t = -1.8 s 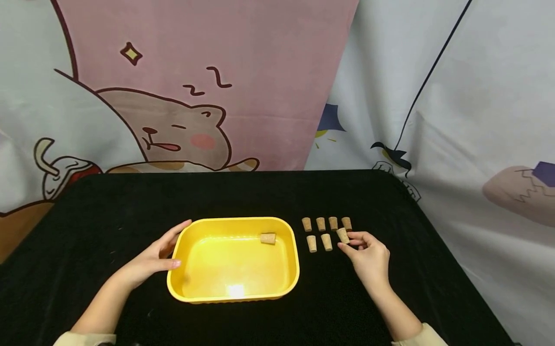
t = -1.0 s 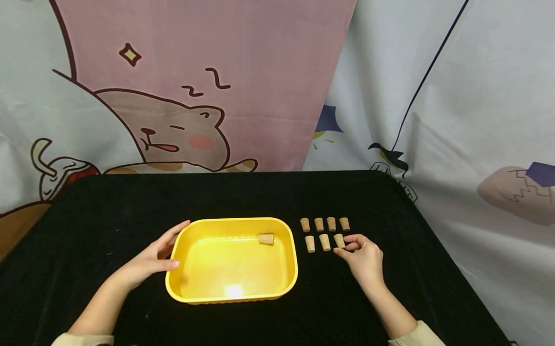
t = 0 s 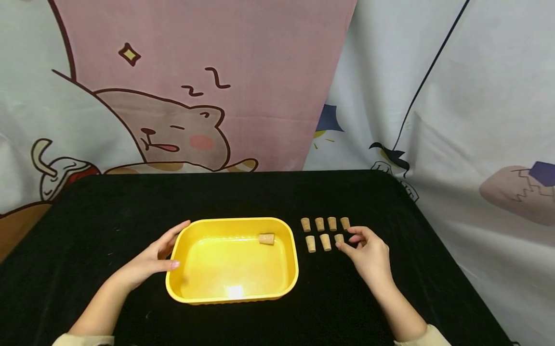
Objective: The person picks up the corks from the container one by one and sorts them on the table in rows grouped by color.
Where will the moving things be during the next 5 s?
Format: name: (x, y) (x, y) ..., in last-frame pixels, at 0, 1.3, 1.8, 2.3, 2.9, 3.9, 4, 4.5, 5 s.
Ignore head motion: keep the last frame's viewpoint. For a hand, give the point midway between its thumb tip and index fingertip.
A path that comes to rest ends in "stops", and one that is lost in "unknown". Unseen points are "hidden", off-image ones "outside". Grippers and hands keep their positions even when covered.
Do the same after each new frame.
right hand: (350, 238) (282, 235) (274, 236) (270, 240) (270, 242) (271, 242) (270, 242) (266, 241) (270, 234)

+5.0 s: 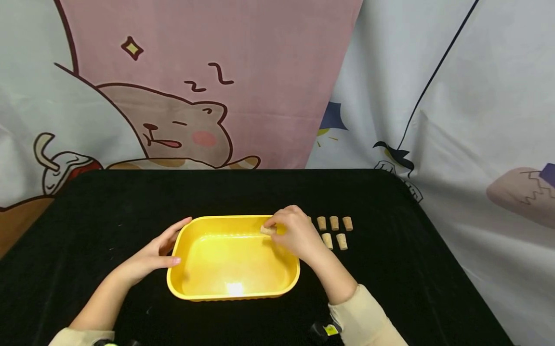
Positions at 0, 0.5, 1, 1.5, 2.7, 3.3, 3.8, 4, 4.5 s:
light tan cork: (268, 230) (279, 222) (297, 225) (315, 227) (354, 234) (358, 240) stops
right hand: (272, 232) (285, 226) (302, 229) (323, 230) (361, 237) (364, 244) stops

